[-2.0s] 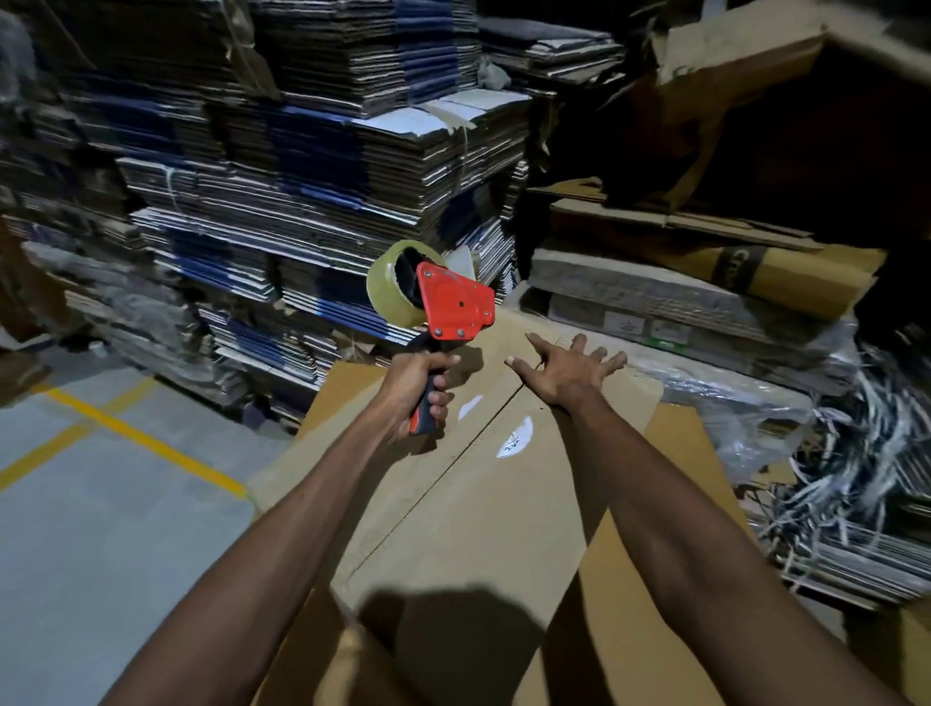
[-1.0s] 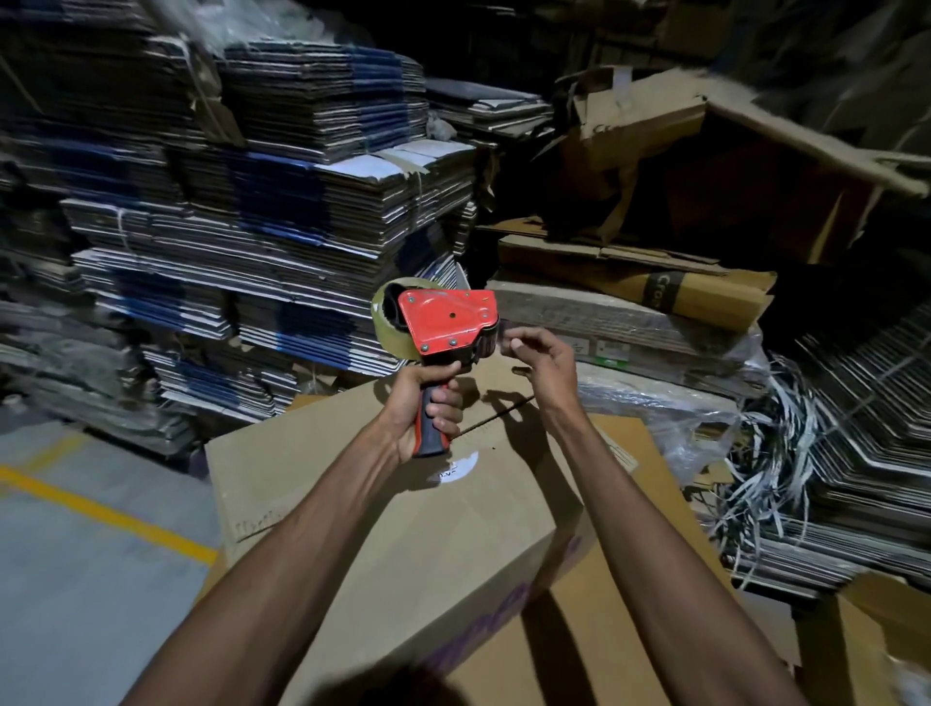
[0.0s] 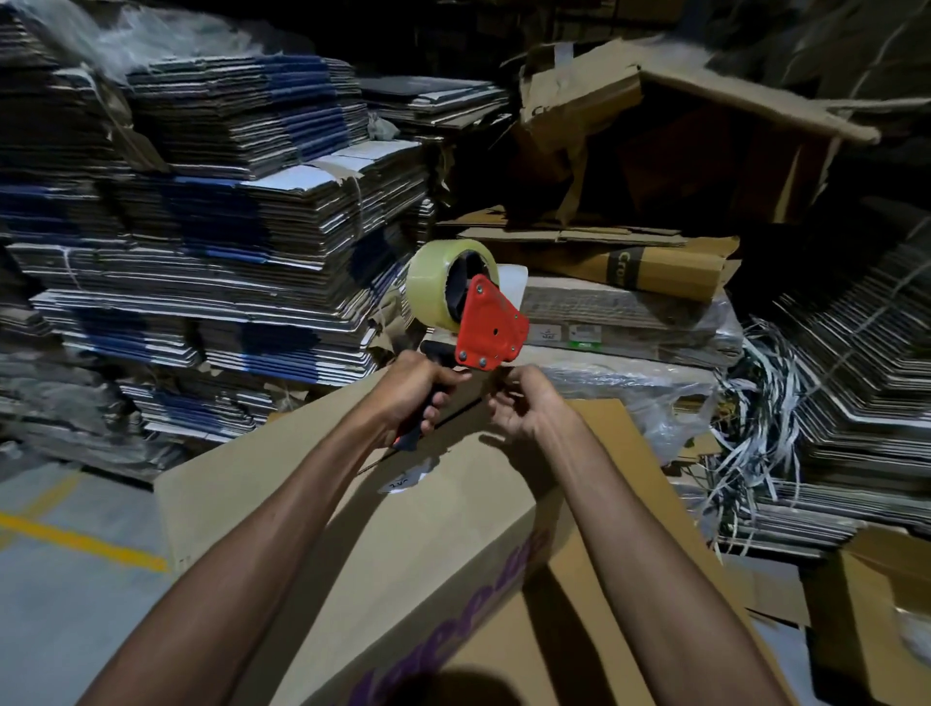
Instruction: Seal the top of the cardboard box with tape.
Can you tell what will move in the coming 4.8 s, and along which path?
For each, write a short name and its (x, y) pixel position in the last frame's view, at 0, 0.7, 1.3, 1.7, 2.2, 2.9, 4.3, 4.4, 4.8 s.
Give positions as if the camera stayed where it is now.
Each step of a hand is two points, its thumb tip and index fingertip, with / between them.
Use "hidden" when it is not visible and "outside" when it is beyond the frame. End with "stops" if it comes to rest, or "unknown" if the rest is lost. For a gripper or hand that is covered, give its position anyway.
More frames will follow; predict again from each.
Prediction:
red tape dispenser with clear tape roll: (468, 320) (442, 375) (449, 389) (452, 396) (456, 395) (406, 424) (279, 498) (248, 513) (205, 537)
cardboard box with purple lettering: (381, 521) (381, 521) (381, 521) (381, 521) (381, 521) (396, 529) (338, 572) (332, 577) (275, 602)
left hand: (466, 378)/(450, 382) (421, 431)/(412, 430) (426, 440)/(416, 439) (426, 444)/(418, 442) (432, 443)/(420, 448) (378, 461)/(351, 477) (241, 543)/(205, 561) (205, 563)/(157, 583) (145, 592)/(113, 606)
right hand: (502, 377)/(492, 387) (515, 357)/(521, 366) (513, 366)/(521, 378) (517, 392)/(520, 396) (493, 373)/(509, 390) (481, 385)/(510, 396) (380, 470)/(381, 471) (378, 471)/(375, 471) (345, 488)/(341, 486)

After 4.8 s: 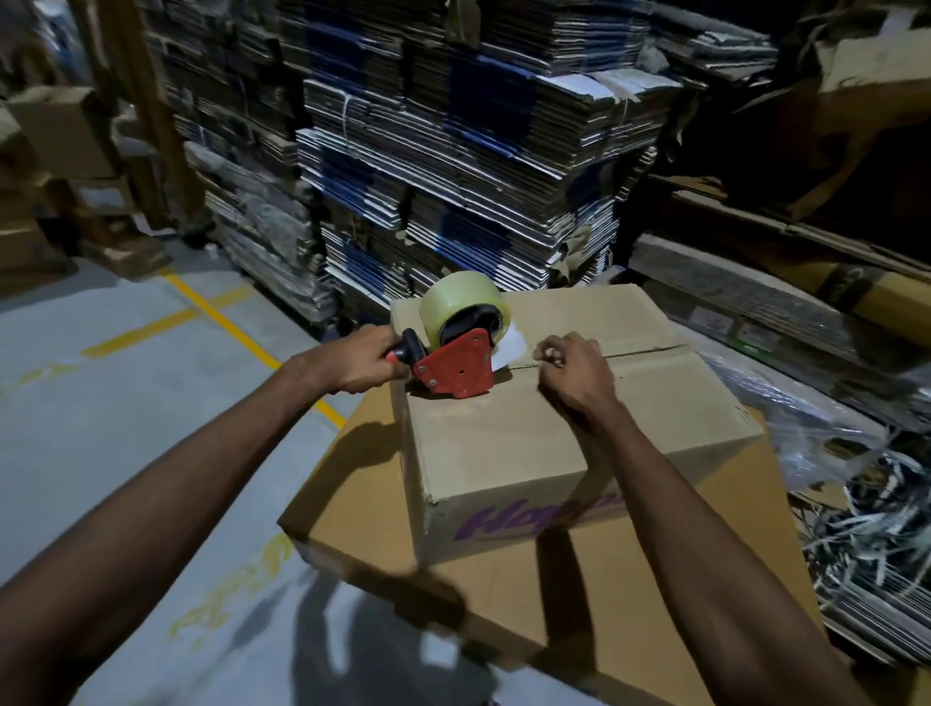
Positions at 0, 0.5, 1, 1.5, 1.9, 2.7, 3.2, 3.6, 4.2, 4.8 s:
red tape dispenser with clear tape roll: (454, 349) (454, 349) (457, 351) (340, 373) (362, 391) (356, 405) (397, 388) (403, 407) (414, 405) (414, 405)
left hand: (410, 367)/(386, 367) (411, 369)/(401, 370) (416, 366)/(400, 368) (296, 399)/(266, 401) (324, 421)/(301, 421) (304, 424)/(298, 416) (377, 416)/(372, 409) (408, 447)/(386, 436) (497, 344)/(487, 346) (575, 354)/(570, 349)
right hand: (544, 364)/(537, 362) (423, 408)/(488, 366) (412, 423)/(499, 373) (410, 421)/(498, 365) (348, 379)/(434, 345) (391, 430)/(403, 372) (474, 411)/(464, 358) (466, 385)/(475, 354) (549, 352)/(546, 350) (661, 348)/(659, 348)

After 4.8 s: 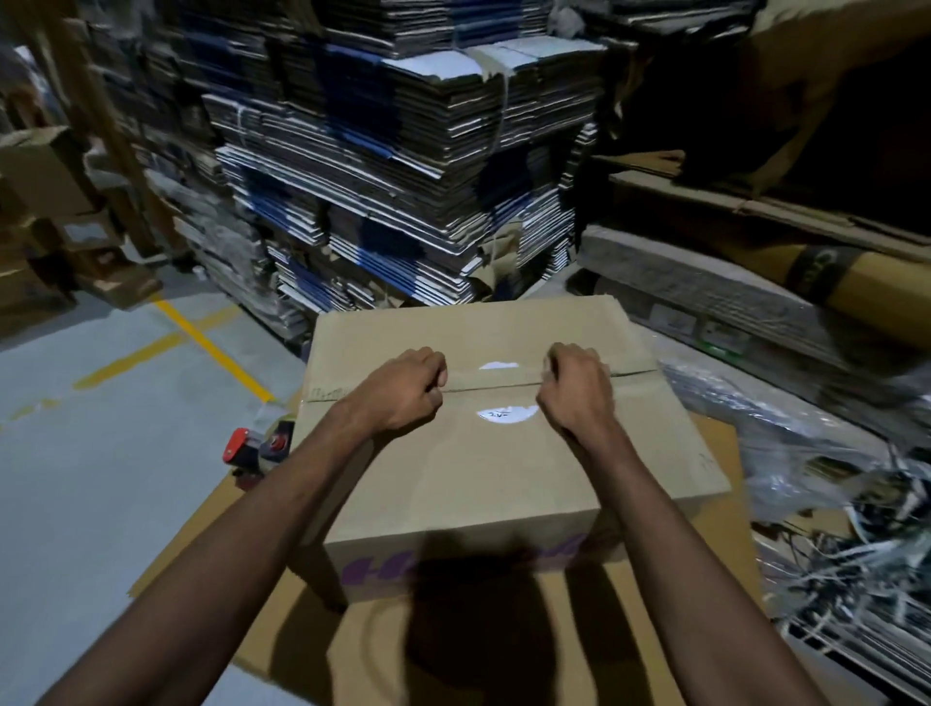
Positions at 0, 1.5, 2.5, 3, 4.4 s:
left hand: (434, 393)/(436, 386) (362, 397)/(372, 387) (409, 397)/(430, 386) (477, 393)/(492, 379) (330, 409)/(317, 379)
right hand: (554, 376)/(553, 376) (433, 395)/(430, 399) (490, 390)/(487, 393) (523, 385)/(522, 393) (379, 350)/(386, 325)

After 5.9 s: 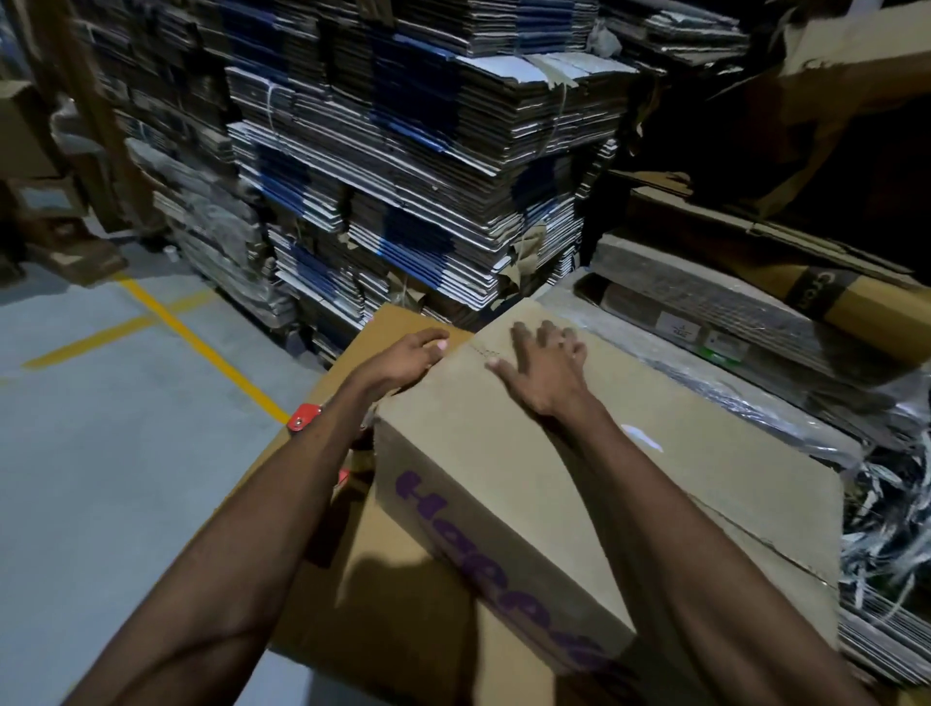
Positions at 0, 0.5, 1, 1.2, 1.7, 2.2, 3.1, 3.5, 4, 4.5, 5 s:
red tape dispenser with clear tape roll: (310, 428) (321, 445) (310, 379) (295, 310) (353, 273) (426, 250) (494, 254) (475, 265) (489, 281) stops
cardboard box with purple lettering: (618, 502) (599, 499) (601, 489) stops
left hand: (445, 345)/(448, 339) (328, 494)/(299, 473) (308, 421)/(307, 433) (335, 351)/(323, 363) (393, 322)/(375, 333) (444, 318)/(426, 320) (460, 322)/(463, 323) (442, 336)/(439, 332) (457, 343)/(460, 349) (452, 344)/(455, 349) (447, 341)/(453, 349)
right hand: (490, 359)/(517, 330) (356, 426)/(378, 403) (357, 429)/(376, 407) (364, 394)/(372, 394) (441, 278)/(427, 263) (519, 329)/(518, 326) (538, 289)/(529, 300) (535, 271)/(542, 279) (527, 289)/(535, 299) (524, 296)/(536, 306) (502, 306)/(528, 308)

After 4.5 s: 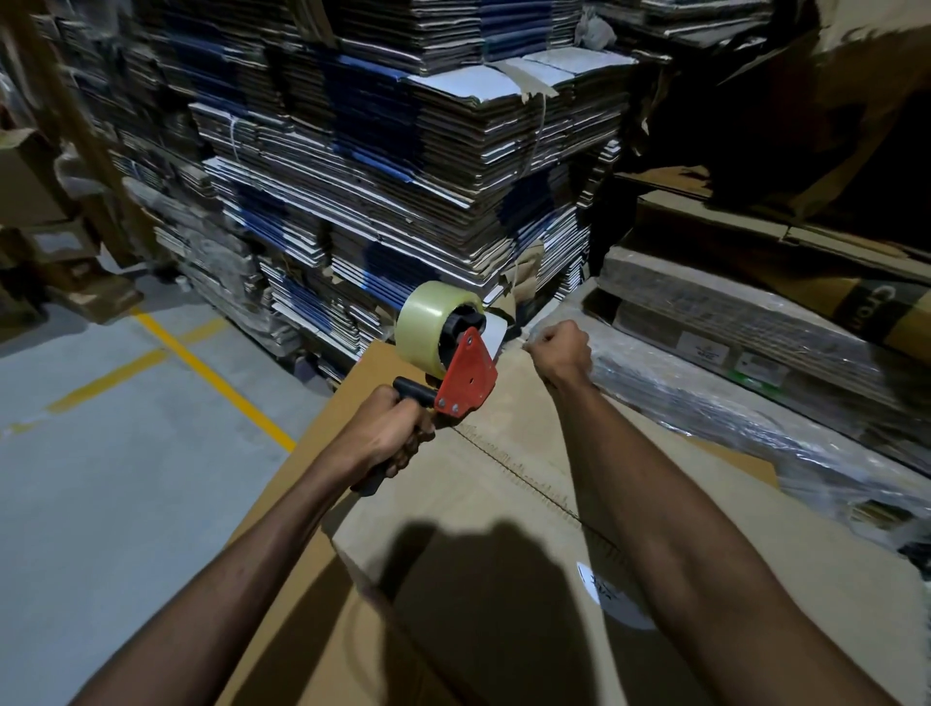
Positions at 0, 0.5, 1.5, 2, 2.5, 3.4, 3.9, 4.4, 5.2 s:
red tape dispenser with clear tape roll: (451, 361) (455, 356) (346, 431) (349, 433) (312, 495) (295, 541) (294, 544) (280, 541) (290, 552)
left hand: (423, 424)/(424, 433) (413, 426)/(418, 438) (277, 535)/(284, 551) (265, 530)/(270, 545) (195, 611)/(201, 630) (199, 648)/(180, 663) (203, 655)/(194, 663) (192, 647)/(199, 672) (184, 649)/(190, 660)
right hand: (520, 339)/(534, 352) (488, 362)/(521, 360) (432, 431)/(427, 417) (355, 591)/(399, 441) (355, 586)/(395, 452) (175, 631)/(289, 500) (171, 658)/(288, 523) (142, 607)/(286, 492) (181, 609)/(296, 512)

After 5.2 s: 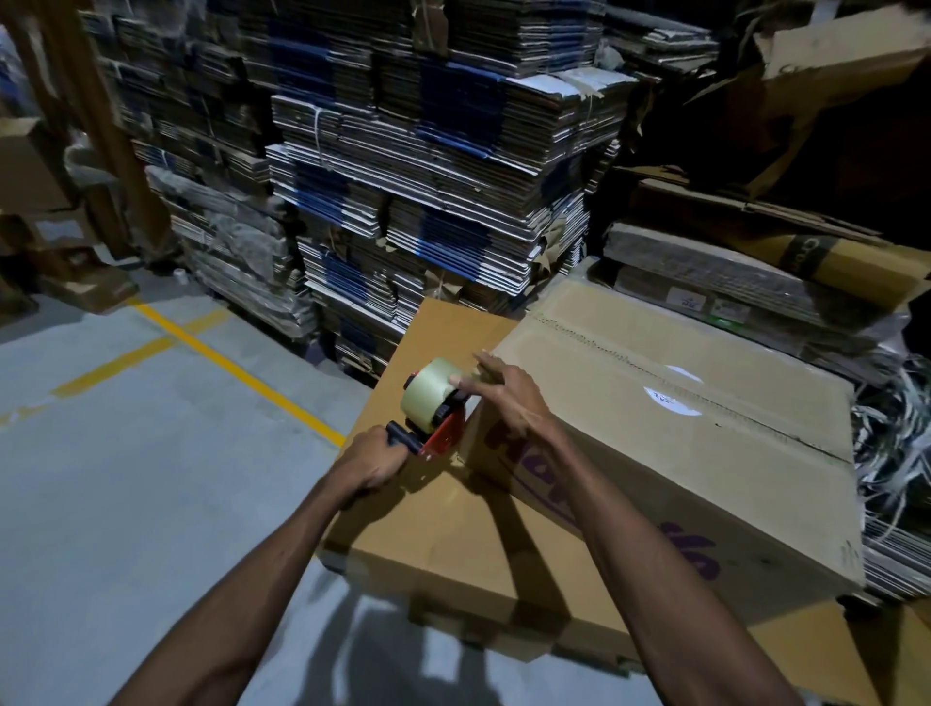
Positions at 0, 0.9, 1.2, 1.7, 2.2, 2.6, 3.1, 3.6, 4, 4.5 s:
red tape dispenser with clear tape roll: (433, 410) (413, 420) stops
left hand: (399, 446)/(399, 457) (453, 389)/(459, 402) (477, 356)/(482, 369) (508, 337)/(505, 355) (530, 324)/(514, 337) (540, 319)/(519, 339) (541, 317)/(524, 343) (541, 314)/(523, 315) (547, 318)/(543, 304) (523, 346)/(521, 327)
right hand: (451, 373)/(473, 351) (503, 368)/(488, 348) (502, 361)/(488, 344) (516, 302)/(529, 331) (535, 288)/(548, 315) (547, 278)/(559, 303) (555, 285)/(561, 300) (540, 289)/(531, 288) (563, 344)/(570, 314) (573, 472)/(594, 385)

